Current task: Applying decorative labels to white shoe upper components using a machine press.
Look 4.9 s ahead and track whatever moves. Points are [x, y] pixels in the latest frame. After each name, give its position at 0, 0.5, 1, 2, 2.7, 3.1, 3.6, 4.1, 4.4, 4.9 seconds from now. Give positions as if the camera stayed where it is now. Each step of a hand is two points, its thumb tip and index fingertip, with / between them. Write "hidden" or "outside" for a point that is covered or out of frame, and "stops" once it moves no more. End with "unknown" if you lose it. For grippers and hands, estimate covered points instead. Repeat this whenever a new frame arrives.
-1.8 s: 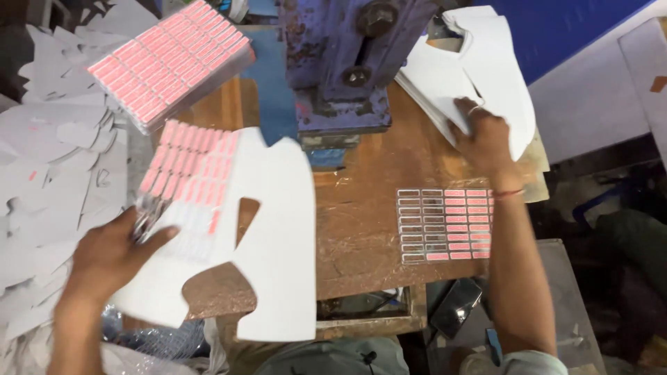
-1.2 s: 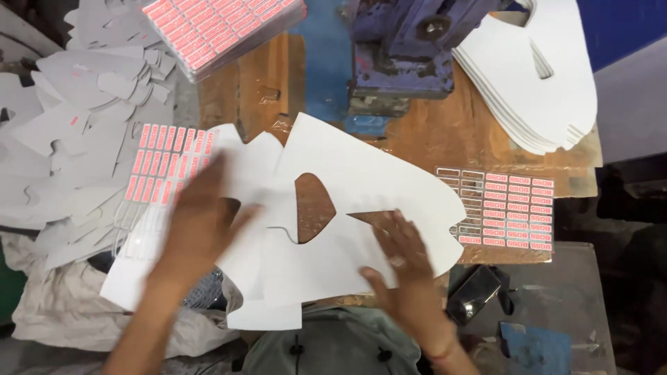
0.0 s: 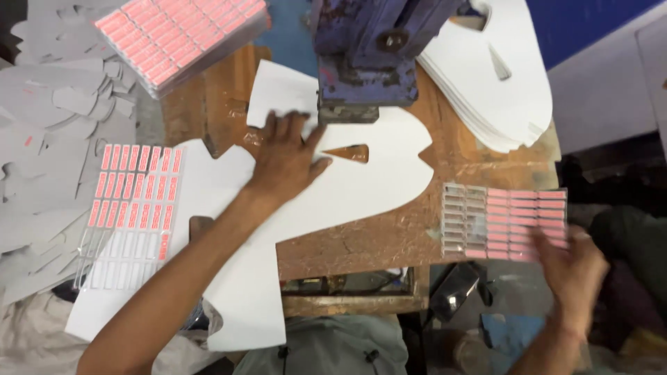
white shoe upper: [196, 240] [196, 240] [196, 240] [196, 240] [212, 245] [226, 241] [193, 242] [44, 152] stops
white shoe upper: [336, 158] [329, 152] [341, 149] [343, 150] [325, 151] [325, 151] [325, 151] [325, 151] [335, 158] [224, 228]
white shoe upper: [496, 60] [496, 60] [496, 60] [496, 60] [496, 60] [496, 60] [496, 60] [496, 60] [496, 60] [484, 69]
clear sheet of red BOSS labels: [132, 216] [132, 216] [132, 216] [132, 216] [149, 216] [175, 235] [439, 175] [434, 175] [468, 213] [170, 176]
clear sheet of red BOSS labels: [503, 223] [357, 162] [367, 89] [367, 88] [351, 99] stops
left hand: [331, 162]/[320, 124] [327, 165]/[323, 126] [332, 165]/[322, 127] [332, 165]/[320, 126] [136, 215]/[122, 212] [142, 208]/[162, 219] [144, 242]/[92, 205] [234, 115]/[204, 80] [321, 99]/[313, 60] [163, 224]/[132, 232]
right hand: [533, 229]/[542, 229] [402, 171]/[407, 150] [411, 101]/[410, 95] [410, 98]/[408, 95] [413, 182]/[415, 159] [211, 196]/[203, 175] [467, 198]/[474, 197] [475, 194]/[480, 190] [507, 181]/[539, 161] [477, 97]/[484, 86]

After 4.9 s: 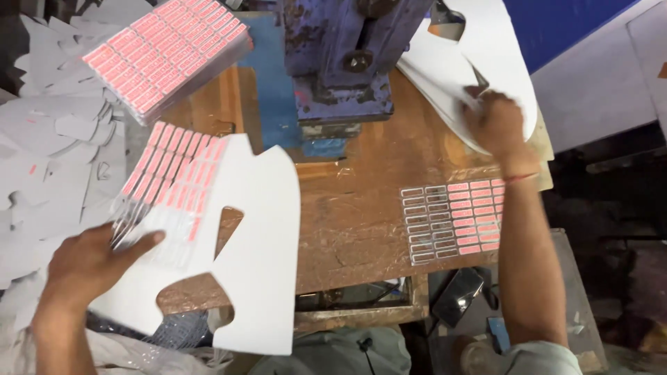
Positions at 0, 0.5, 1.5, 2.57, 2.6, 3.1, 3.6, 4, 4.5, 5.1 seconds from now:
white shoe upper: [224, 242] [180, 274] [190, 260] [190, 260] [190, 260] [190, 260] [190, 260] [190, 260] [230, 250] [227, 257]
white shoe upper: [476, 78] [319, 235] [329, 170] [343, 159] [343, 158] [343, 160] [345, 161] [348, 161] [328, 161] [328, 161]
clear sheet of red BOSS labels: [170, 193] [121, 241] [131, 235] [131, 235] [131, 235] [131, 235] [131, 235] [131, 235] [161, 225] [359, 240]
clear sheet of red BOSS labels: [461, 220] [461, 220] [473, 218] [342, 160] [342, 160] [342, 163] [343, 161] [347, 161] [332, 164] [332, 164]
left hand: [163, 239]/[135, 248] [187, 250]/[124, 203] [284, 181]/[260, 136] [325, 188]/[308, 147] [325, 189]/[308, 146] [326, 190]/[306, 146] [325, 189]/[307, 148] [325, 203]/[304, 149] [155, 225]/[132, 220] [197, 244]/[163, 211]
right hand: [473, 104]/[480, 93] [350, 304]/[349, 261] [489, 211]/[536, 202] [395, 154]/[400, 128] [394, 154]/[399, 128] [394, 156]/[398, 129] [394, 156]/[399, 131] [396, 159]/[402, 133] [307, 216]/[312, 175] [396, 255]/[393, 243]

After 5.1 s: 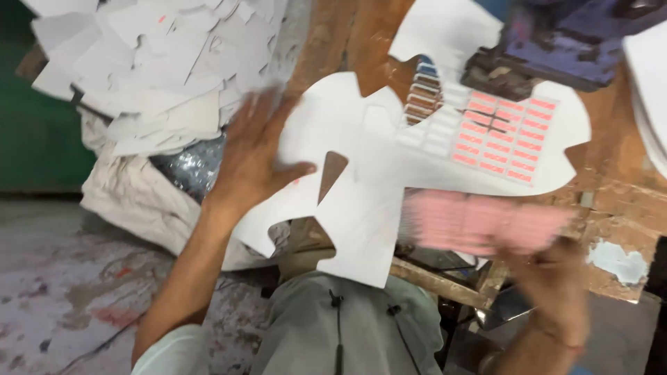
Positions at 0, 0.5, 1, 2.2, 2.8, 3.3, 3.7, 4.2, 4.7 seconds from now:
white shoe upper: [328, 182] [146, 44] [212, 38] stops
white shoe upper: [477, 120] [477, 120] [470, 135] [291, 145] stops
white shoe upper: [651, 89] [651, 89] [651, 89] [476, 162] [483, 128] [485, 135] [499, 132] stops
clear sheet of red BOSS labels: [464, 221] [558, 204] [614, 249] [614, 249] [614, 249] [650, 274] [486, 121] [487, 130] [489, 129]
clear sheet of red BOSS labels: [477, 125] [477, 125] [469, 137] [301, 146] stops
left hand: [304, 158]/[283, 111] [192, 111]/[173, 91] [472, 46]/[471, 23] [408, 160]/[403, 102] [417, 113]/[409, 56] [453, 159]/[458, 97] [449, 184]/[453, 103] [453, 158]/[454, 102] [455, 159]/[454, 102]
right hand: [496, 253]/[497, 239] [602, 234]/[613, 224] outside [427, 200]/[463, 156] [496, 188]/[537, 167] outside [542, 142]/[556, 129] [543, 149]/[571, 122] [544, 148]/[573, 121]

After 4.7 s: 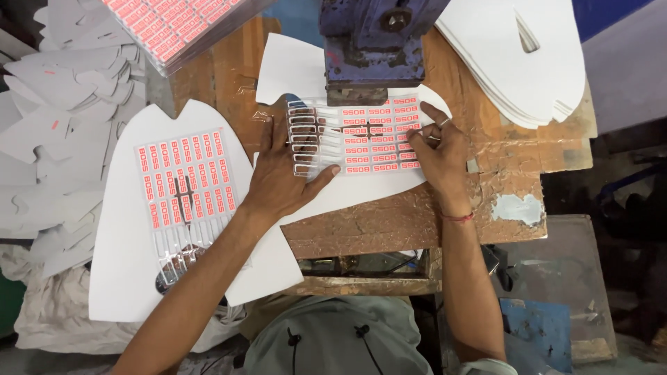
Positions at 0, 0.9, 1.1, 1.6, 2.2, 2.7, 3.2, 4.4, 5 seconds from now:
white shoe upper: [184, 206] [179, 284] [283, 248] [317, 213] [26, 83] [39, 112] stops
white shoe upper: [356, 135] [355, 133] [355, 133] [355, 133] [355, 133] [333, 153] [230, 197] [184, 212] [184, 212]
white shoe upper: [524, 34] [524, 34] [524, 34] [524, 34] [524, 34] [514, 42] [502, 46] [325, 136] [339, 144]
clear sheet of red BOSS labels: [354, 135] [356, 135] [356, 135] [356, 135] [356, 135] [336, 152] [226, 193] [188, 212] [188, 212]
clear sheet of red BOSS labels: [189, 203] [205, 299] [304, 256] [304, 307] [443, 182] [481, 200] [481, 200] [481, 200] [511, 214]
left hand: [337, 169]/[319, 123] [159, 297]/[123, 228] [294, 223]/[293, 154] [304, 176]/[292, 148] [215, 120]/[187, 85] [302, 97]/[293, 76] [158, 187]/[146, 182] [298, 151]/[268, 102] [310, 132]/[291, 90]
right hand: [411, 135]/[424, 106] [366, 290]/[378, 232] [353, 208]/[358, 179] [356, 292]/[349, 284] [494, 178]/[503, 164] [495, 99]/[551, 49] [490, 86]/[513, 69] [325, 174]/[338, 132] [544, 218]/[552, 227]

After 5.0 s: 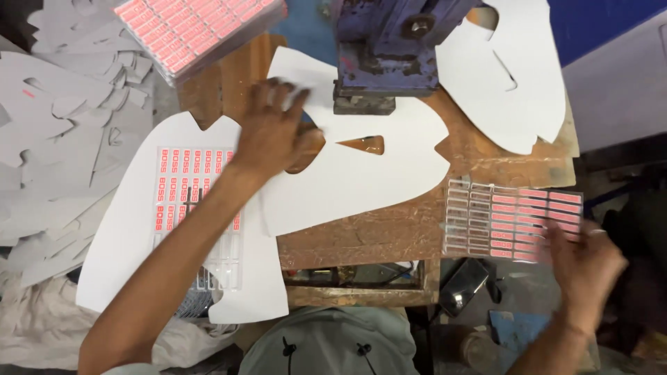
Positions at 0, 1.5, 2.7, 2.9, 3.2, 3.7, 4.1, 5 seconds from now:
white shoe upper: [191, 217] [191, 217] [275, 272] [343, 202] [343, 200] [78, 188] [87, 102] [87, 102]
white shoe upper: [352, 148] [366, 136] [392, 122] [392, 122] [392, 122] [392, 122] [369, 138] [212, 198]
white shoe upper: [503, 71] [503, 71] [503, 71] [503, 71] [503, 71] [503, 71] [503, 71] [429, 170]
clear sheet of red BOSS labels: [196, 219] [196, 219] [276, 297] [333, 212] [325, 233] [453, 185] [487, 197] [496, 206]
clear sheet of red BOSS labels: [511, 222] [365, 131] [380, 122] [380, 122] [380, 122] [380, 122] [368, 133] [208, 203]
left hand: [322, 136]/[307, 94] [343, 155]/[331, 113] [222, 310]/[218, 239] [316, 198]/[327, 147] [317, 167]/[323, 164] [100, 211]/[78, 187] [327, 81]/[321, 45] [137, 218]/[87, 199]
right hand: [544, 227]/[551, 236] [416, 129]/[430, 107] [359, 303]/[371, 231] [361, 183]/[373, 170] [360, 234]/[361, 227] [496, 190]/[501, 182] [525, 196]/[540, 190] [454, 241]/[439, 217]

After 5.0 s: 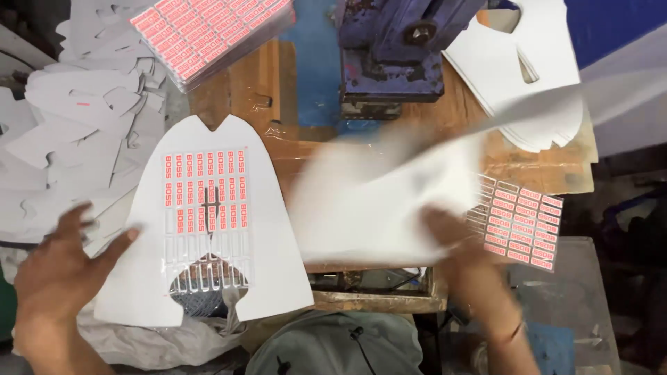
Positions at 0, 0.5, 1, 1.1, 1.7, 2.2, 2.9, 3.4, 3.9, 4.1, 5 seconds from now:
white shoe upper: [211, 219] [211, 219] [211, 219] [211, 219] [211, 219] [211, 219] [211, 219] [211, 219] [208, 281] [326, 250] [196, 216]
white shoe upper: [427, 182] [347, 159] [348, 153] [356, 152] [368, 145] [365, 149] [365, 145] [364, 146] [369, 147] stops
clear sheet of red BOSS labels: [502, 221] [502, 221] [502, 221] [502, 221] [427, 176] [363, 142] [363, 136] [362, 139] [369, 142] stops
clear sheet of red BOSS labels: [206, 221] [206, 221] [206, 221] [206, 221] [206, 221] [206, 221] [206, 221] [206, 221] [205, 286] [326, 276] [456, 205]
left hand: [140, 231]/[93, 213] [308, 172]/[287, 129] [302, 150]/[280, 119] [298, 148]/[278, 120] [349, 181]/[337, 128] [342, 167]/[327, 126] [336, 160]/[329, 126] [325, 188]/[311, 152] [169, 282]/[142, 209] [289, 278]/[299, 205] [170, 227]/[158, 202]
right hand: [456, 253]/[439, 229] [339, 200]/[358, 156] [351, 188]/[361, 155] [397, 195]/[419, 164] [495, 186]/[517, 161] [413, 146]/[427, 119] [415, 145]/[432, 120] [418, 159]/[433, 133] [396, 285]/[407, 243] [357, 264]/[371, 202] [497, 207]/[504, 193]

